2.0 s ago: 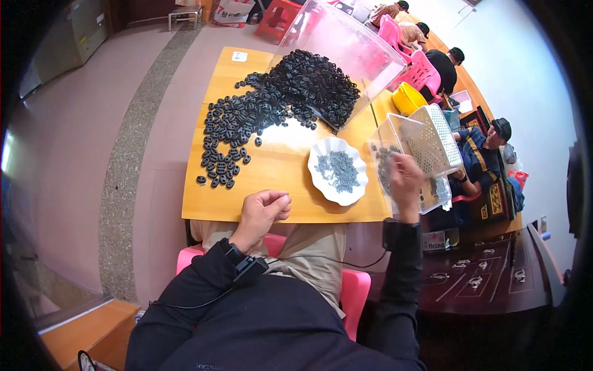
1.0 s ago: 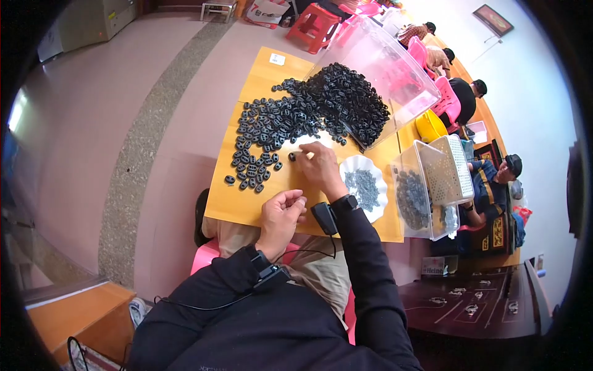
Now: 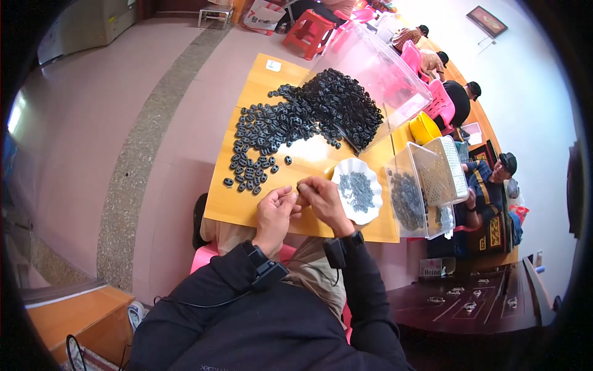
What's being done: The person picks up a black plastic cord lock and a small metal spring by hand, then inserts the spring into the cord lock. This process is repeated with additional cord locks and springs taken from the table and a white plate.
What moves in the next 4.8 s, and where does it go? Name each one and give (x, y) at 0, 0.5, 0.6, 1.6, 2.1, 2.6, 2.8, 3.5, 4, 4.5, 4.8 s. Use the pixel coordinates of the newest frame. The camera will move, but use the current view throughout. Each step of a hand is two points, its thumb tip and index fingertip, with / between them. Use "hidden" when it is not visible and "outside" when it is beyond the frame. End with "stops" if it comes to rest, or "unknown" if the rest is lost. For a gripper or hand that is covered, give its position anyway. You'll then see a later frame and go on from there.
small black cord lock plunger: (297, 190) (305, 205) (304, 203) (303, 203) (304, 203) (305, 204) (304, 204) (317, 216) (315, 212) stops
left hand: (295, 195)/(295, 191) (301, 201)/(304, 203) (300, 200)/(302, 202) (300, 202)/(300, 199) (301, 203)/(301, 200) (302, 203)/(302, 200) (302, 204)/(302, 201) (314, 210)/(318, 215) (311, 209)/(314, 212) (307, 210)/(308, 206) (308, 211)/(309, 208)
right hand: (303, 186)/(301, 186) (330, 201)/(331, 192) (345, 198)/(347, 189) (352, 197)/(353, 197) (348, 197)/(352, 199) (355, 192)/(357, 193) (356, 192)/(357, 191) (320, 212)/(324, 207) (319, 210)/(318, 209) (319, 211)/(315, 210) (317, 212)/(313, 210)

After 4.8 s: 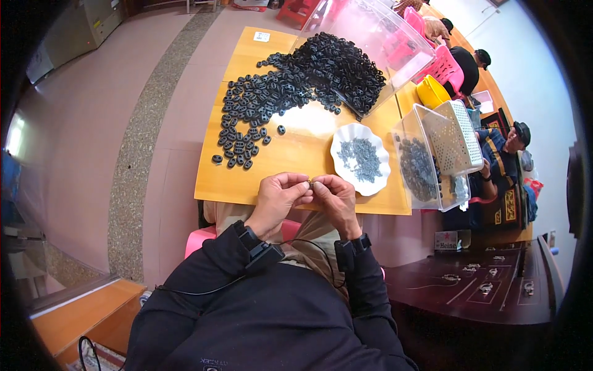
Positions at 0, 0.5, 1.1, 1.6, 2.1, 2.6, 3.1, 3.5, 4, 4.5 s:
black oval cord lock housing: (281, 130) (281, 130) (281, 130) (281, 130) (281, 130) (280, 128) (292, 156) (297, 171) stops
small black cord lock plunger: (310, 185) (308, 188) (312, 183) (311, 184) (304, 177) (282, 160) (282, 160) (289, 164) (291, 168) hidden
small metal spring: (311, 181) (313, 180) (314, 179) (312, 180) (304, 173) (285, 157) (285, 161) hidden hidden hidden
left hand: (305, 184)/(308, 180) (305, 186)/(307, 183) (306, 182)/(308, 179) (306, 183)/(308, 179) (301, 178)/(302, 175) (277, 162)/(277, 158) (280, 162)/(279, 159) (284, 166)/(283, 162) (286, 170)/(284, 165) unknown
right hand: (317, 183)/(313, 182) (313, 187)/(310, 188) (319, 183)/(313, 180) (317, 183)/(313, 182) (312, 175)/(307, 177) (284, 132)/(286, 127) (295, 163)/(295, 152) (299, 175)/(296, 164) stops

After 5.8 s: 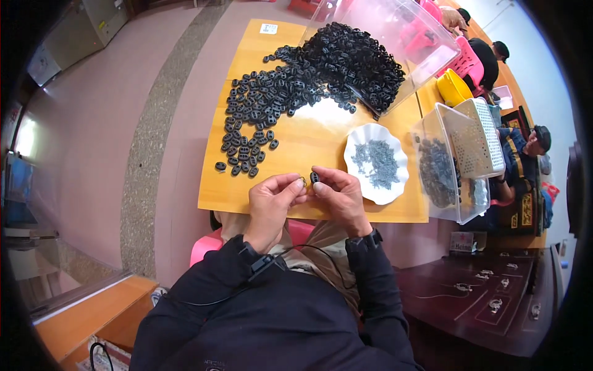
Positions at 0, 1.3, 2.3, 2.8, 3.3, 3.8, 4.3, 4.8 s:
black oval cord lock housing: (314, 178) (312, 184) (315, 186) (350, 190) hidden hidden hidden hidden
black oval cord lock housing: (273, 145) (273, 145) (273, 145) (273, 145) (273, 145) (273, 145) (283, 157) (293, 169)
left hand: (298, 181)/(299, 176) (302, 187)/(303, 181) (309, 190)/(312, 185) (306, 185)/(310, 185) (309, 186)/(311, 184) (288, 176)/(289, 174) (288, 173)/(288, 172) (290, 175)/(297, 169)
right hand: (317, 186)/(313, 170) (315, 191)/(310, 176) (317, 194)/(310, 180) (349, 196)/(349, 179) (457, 168)/(461, 162) (287, 151)/(288, 141) (293, 161)/(295, 160) (299, 170)/(298, 165)

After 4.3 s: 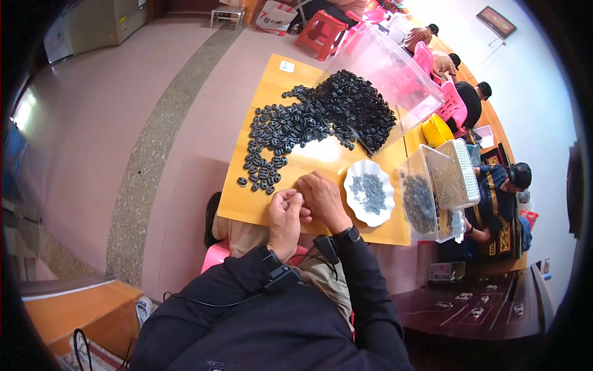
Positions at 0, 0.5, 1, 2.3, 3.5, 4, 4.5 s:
black oval cord lock housing: (295, 180) (303, 192) (290, 177) stops
small black cord lock plunger: hidden hidden hidden (332, 144) (315, 188) (318, 195) (318, 195)
left hand: (299, 194)/(298, 193) (299, 196)/(305, 192) (299, 195)/(298, 189) (305, 201)/(299, 192) (305, 198)/(301, 189) (313, 199)/(315, 201) (313, 198)/(317, 201)
right hand: (302, 185)/(302, 184) (307, 193)/(305, 189) (295, 179)/(295, 173) (339, 154)/(340, 153) (319, 193)/(319, 189) (344, 204)/(346, 200) (360, 200)/(360, 198)

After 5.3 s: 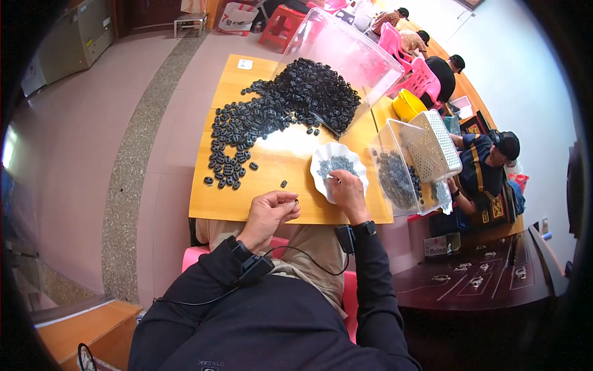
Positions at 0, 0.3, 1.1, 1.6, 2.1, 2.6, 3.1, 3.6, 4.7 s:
left hand: (292, 202)/(295, 198) (293, 204)/(297, 199) (298, 207)/(304, 208) (300, 209)/(305, 210) (299, 207)/(303, 210) (299, 207)/(303, 211) (299, 208)/(304, 211) (297, 207)/(303, 211) (296, 207)/(301, 216)
right hand: (332, 179)/(331, 175) (335, 174)/(338, 170) (305, 200)/(306, 195) (307, 206)/(305, 209) (306, 209)/(303, 208) (307, 210)/(305, 209) (305, 211)/(306, 208) stops

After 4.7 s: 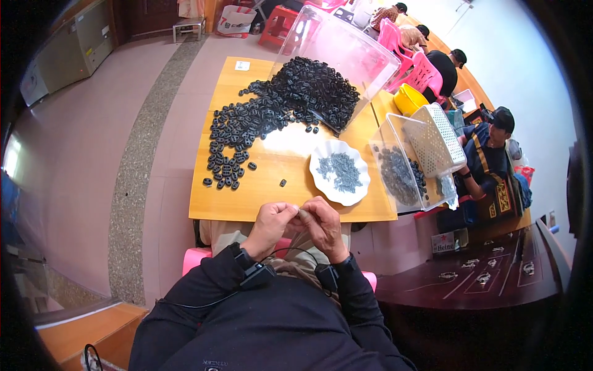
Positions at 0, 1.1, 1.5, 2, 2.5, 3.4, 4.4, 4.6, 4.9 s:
left hand: (296, 206)/(302, 215) (297, 209)/(302, 216) (299, 209)/(303, 216) (302, 211)/(309, 218) stops

